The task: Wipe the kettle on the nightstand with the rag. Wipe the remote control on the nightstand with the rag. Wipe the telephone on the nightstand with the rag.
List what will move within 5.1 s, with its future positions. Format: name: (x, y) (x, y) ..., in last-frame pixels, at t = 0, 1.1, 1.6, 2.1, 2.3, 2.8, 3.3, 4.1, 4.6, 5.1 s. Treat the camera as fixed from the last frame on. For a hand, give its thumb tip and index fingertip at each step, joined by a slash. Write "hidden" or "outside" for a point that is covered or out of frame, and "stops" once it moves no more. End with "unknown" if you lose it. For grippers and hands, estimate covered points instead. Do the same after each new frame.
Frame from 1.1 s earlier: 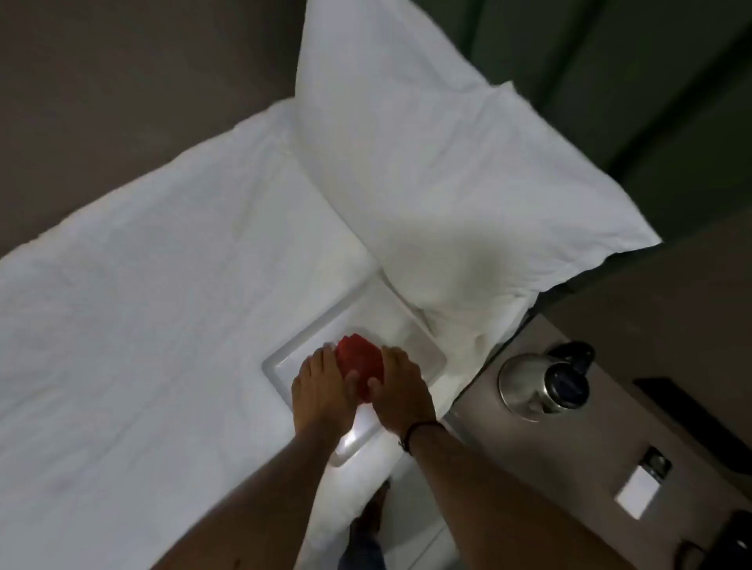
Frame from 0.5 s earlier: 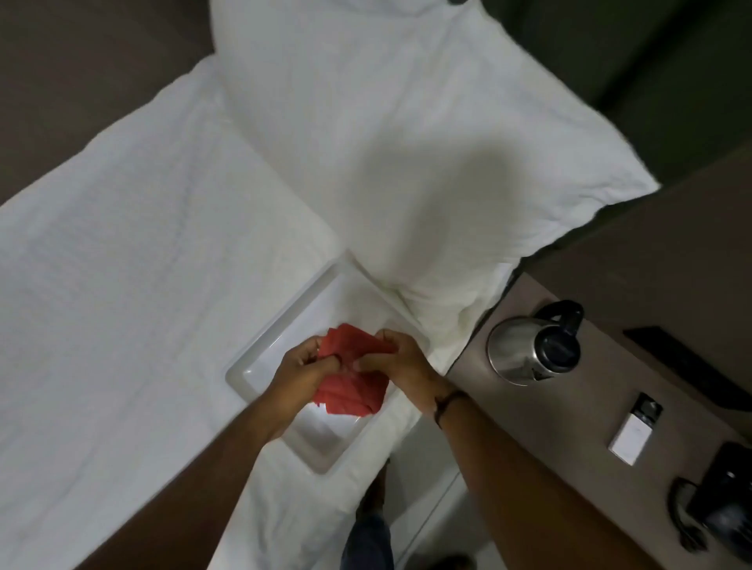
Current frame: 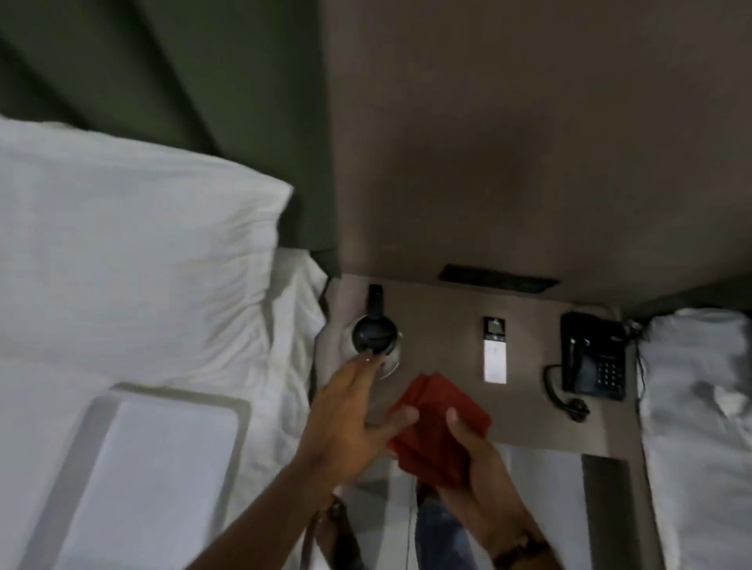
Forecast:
red rag: (437, 429) (400, 323) (407, 357) (479, 398) (540, 351) (498, 336) (505, 326) (637, 370) (587, 335) (592, 399)
left hand: (417, 407)/(388, 347) (381, 365)/(380, 308) (390, 370)/(380, 311) (440, 371)/(408, 314) (508, 390)/(469, 347) (500, 384)/(475, 351) (510, 381)/(474, 349) (569, 406)/(533, 353) (596, 391)/(561, 347) (587, 372)/(561, 343)
right hand: (432, 418)/(417, 405) (397, 320)/(391, 305) (405, 350)/(407, 348) (492, 382)/(488, 378) (531, 344)/(538, 332) (499, 354)/(491, 330) (506, 337)/(502, 313) (634, 367)/(633, 349) (586, 348)/(587, 324) (591, 419)/(583, 390)

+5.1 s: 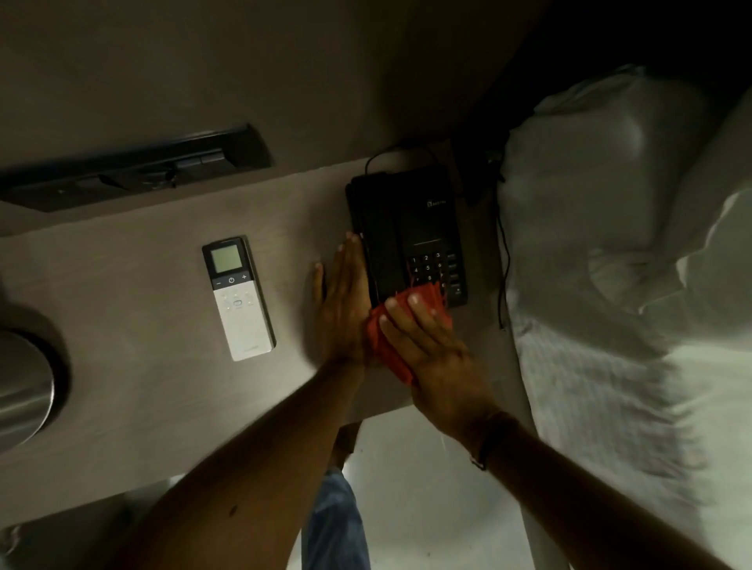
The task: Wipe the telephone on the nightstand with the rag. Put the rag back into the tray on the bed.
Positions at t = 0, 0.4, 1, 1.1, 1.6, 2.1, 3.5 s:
red rag: (403, 327) (464, 202) (431, 283) (429, 284) (422, 266) (435, 224) outside
left hand: (391, 282)/(349, 240) (428, 311)/(353, 240) stops
right hand: (405, 362)/(388, 316) (453, 214)/(456, 170) (423, 311)/(423, 261) (420, 311)/(424, 260) (421, 288)/(419, 242) (443, 238)/(443, 184) outside

